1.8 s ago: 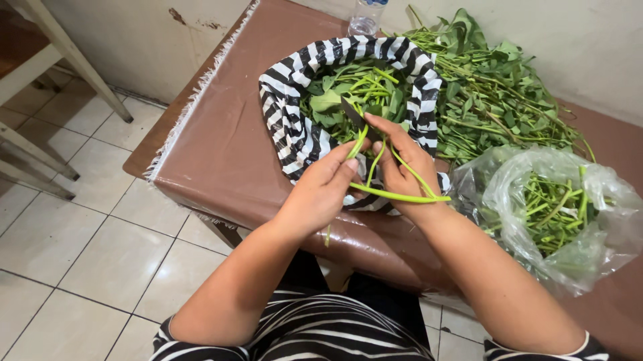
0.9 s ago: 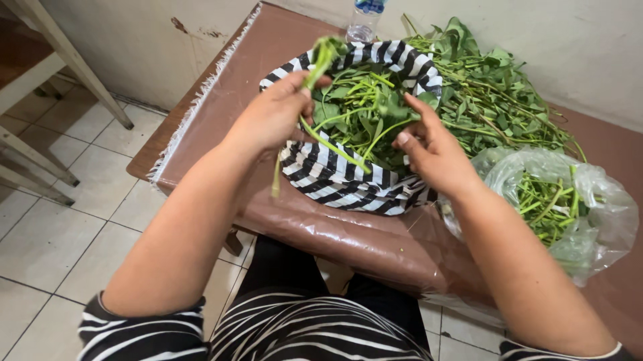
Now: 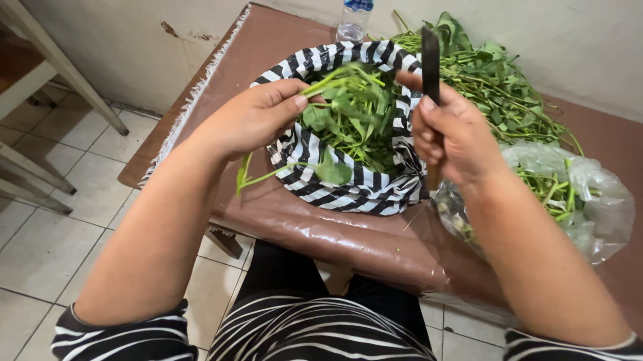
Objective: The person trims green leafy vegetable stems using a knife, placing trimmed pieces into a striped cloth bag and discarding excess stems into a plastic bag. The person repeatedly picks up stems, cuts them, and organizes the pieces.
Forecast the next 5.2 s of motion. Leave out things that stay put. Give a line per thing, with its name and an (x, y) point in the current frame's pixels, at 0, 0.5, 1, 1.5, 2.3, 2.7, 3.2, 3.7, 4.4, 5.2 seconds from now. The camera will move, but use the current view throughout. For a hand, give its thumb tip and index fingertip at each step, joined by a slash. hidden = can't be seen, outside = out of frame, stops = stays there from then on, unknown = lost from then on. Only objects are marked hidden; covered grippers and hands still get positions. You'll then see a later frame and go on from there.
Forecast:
knife with dark blade and wooden handle: (431, 100) (430, 109) (373, 120) (367, 120) (367, 116) (365, 127) (365, 108) (392, 89) (349, 93) (376, 110)
bent leafy green stem: (296, 100) (291, 99) (321, 103) (323, 103) (323, 104) (318, 99) (331, 107) (322, 108) (333, 127) (346, 124)
left hand: (306, 101)/(321, 106) (302, 97)/(318, 104) (330, 106)/(345, 108) (331, 105)/(346, 99) (332, 104)/(348, 97) (326, 101)/(338, 93) (337, 112)/(340, 114) (331, 113)/(326, 115) (336, 103)/(333, 94) (356, 109)/(351, 95)
right hand: (422, 103)/(401, 81) (426, 96)/(418, 77) (394, 91)/(363, 86) (387, 89)/(338, 107) (381, 96)/(358, 95) (385, 102)/(353, 110) (373, 94)/(367, 103) (403, 78)/(393, 81) (359, 98)/(354, 98) (385, 94)/(377, 102)

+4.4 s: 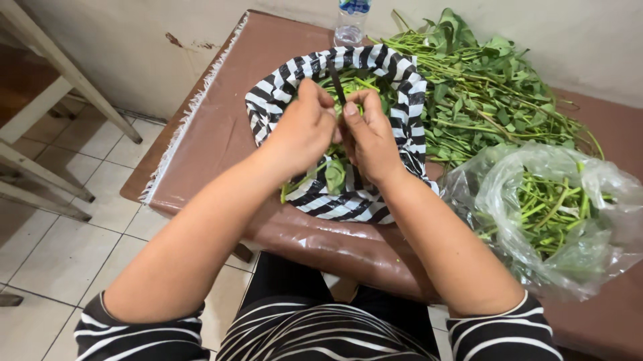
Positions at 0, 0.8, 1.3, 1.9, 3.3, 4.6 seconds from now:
knife with dark blade and wooden handle: (342, 100) (370, 116) (385, 105) (361, 106) (356, 107) (391, 88)
bent leafy green stem: (327, 135) (340, 132) (336, 131) (319, 128) (336, 126) (325, 119)
left hand: (328, 111)/(325, 102) (349, 116)/(344, 102) (345, 113)/(340, 109) (321, 112)/(317, 110) (338, 118)/(343, 112) (320, 119)/(319, 112)
right hand: (351, 105)/(347, 105) (378, 100)/(371, 108) (368, 107)/(371, 103) (372, 104)/(357, 78) (367, 107)/(354, 100) (386, 93)/(383, 87)

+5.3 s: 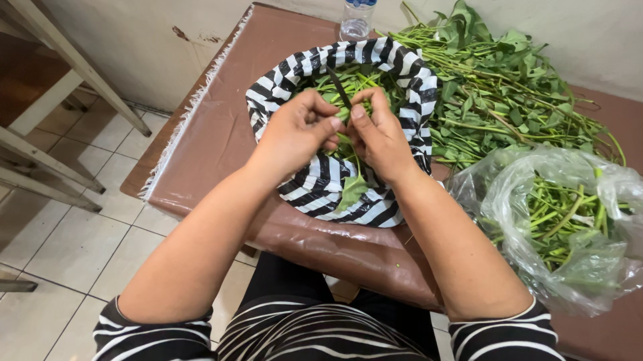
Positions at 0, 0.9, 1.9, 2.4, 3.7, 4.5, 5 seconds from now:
knife with dark blade and wooden handle: (346, 102) (364, 120) (336, 105) (363, 96) (434, 97) (358, 127) (336, 95)
bent leafy green stem: (340, 125) (314, 97) (322, 106) (339, 119) hidden hidden hidden
left hand: (338, 121)/(334, 115) (314, 101)/(308, 95) (323, 117)/(313, 102) (344, 130)/(329, 110) (366, 159)/(363, 138) (326, 199)/(330, 194) (319, 194)/(326, 191)
right hand: (355, 109)/(354, 107) (375, 100)/(368, 109) (345, 116)/(340, 92) (371, 95)/(376, 96) (466, 47)/(399, 60) (347, 120)/(328, 102) (338, 99)/(338, 90)

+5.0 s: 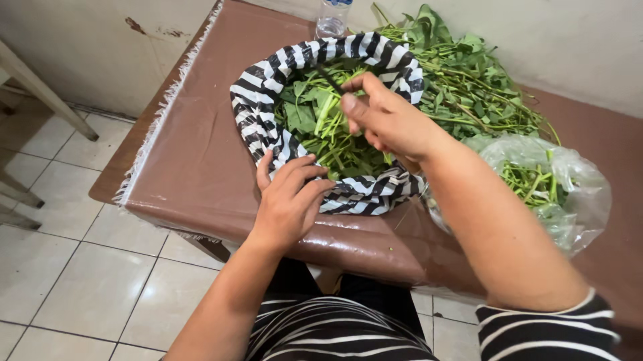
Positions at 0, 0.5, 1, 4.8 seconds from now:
knife with dark blade and wooden handle: (340, 92) (364, 120) hidden (420, 25)
left hand: (322, 190)/(331, 186) (314, 191)/(327, 191) (305, 201)/(313, 203) unknown
right hand: (346, 96)/(339, 88) (349, 152)/(345, 130) (334, 190)/(327, 161) (416, 43)/(422, 31)

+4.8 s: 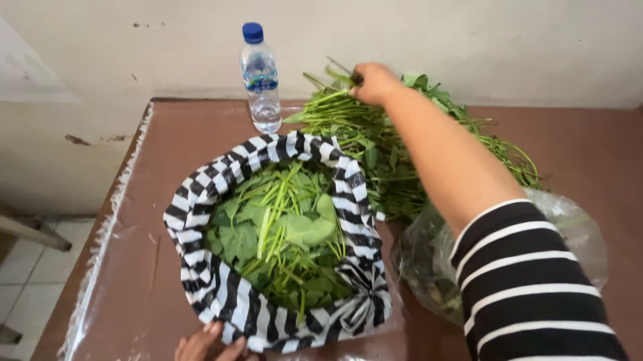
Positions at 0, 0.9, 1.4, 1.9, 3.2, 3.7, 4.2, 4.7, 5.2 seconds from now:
knife with dark blade and wooden handle: (352, 76) (428, 57) (452, 74) (559, 119) (365, 291) (348, 335) (345, 339) (378, 321) (530, 275)
branched green stem with broad leaves: (374, 98) (437, 83) (449, 108) (508, 80) (303, 252) (291, 239) (291, 244) (312, 245) (323, 244)
right hand: (353, 94)/(356, 80) (417, 92)/(423, 72) (438, 98)/(439, 86) (521, 84)/(516, 69) (340, 328)/(343, 314) outside/(334, 300) (359, 357)/(336, 308) (365, 327)/(372, 308) (544, 249)/(529, 231)

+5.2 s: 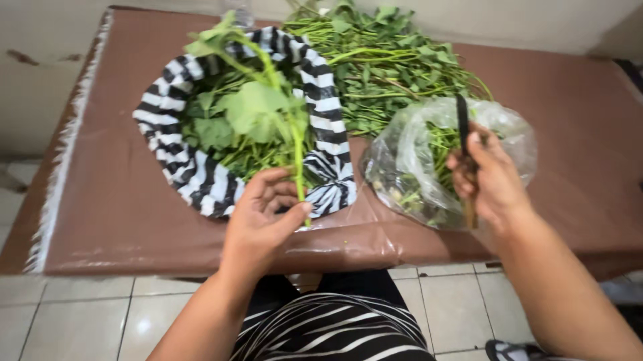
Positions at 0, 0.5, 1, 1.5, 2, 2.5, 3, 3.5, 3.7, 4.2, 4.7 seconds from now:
knife with dark blade and wooden handle: (466, 158) (396, 172) (317, 187) (448, 155) (480, 159) (393, 176) (392, 167) (437, 161) (472, 161) (445, 161) (305, 172)
branched green stem with broad leaves: (285, 120) (282, 107) (285, 122) (286, 126) (288, 130) (284, 147) (279, 158) (266, 145) (259, 112) (250, 115) (226, 103)
left hand: (308, 208)/(291, 172) (316, 206)/(305, 169) (314, 208)/(295, 172) (313, 200)/(302, 177) (329, 175)/(324, 166) (367, 163)/(355, 156) (373, 172)/(360, 166) (372, 185)/(362, 175) (345, 186)/(335, 156) (326, 185)/(324, 148) (281, 184)/(265, 121)
right hand: (478, 131)/(469, 123) (354, 182)/(332, 147) (327, 198)/(316, 179) (434, 154)/(436, 138) (491, 154)/(479, 127) (403, 176)/(399, 149) (401, 171)/(396, 157) (447, 152)/(446, 148) (490, 143)/(482, 146) (464, 159)/(430, 141) (309, 176)/(303, 164)

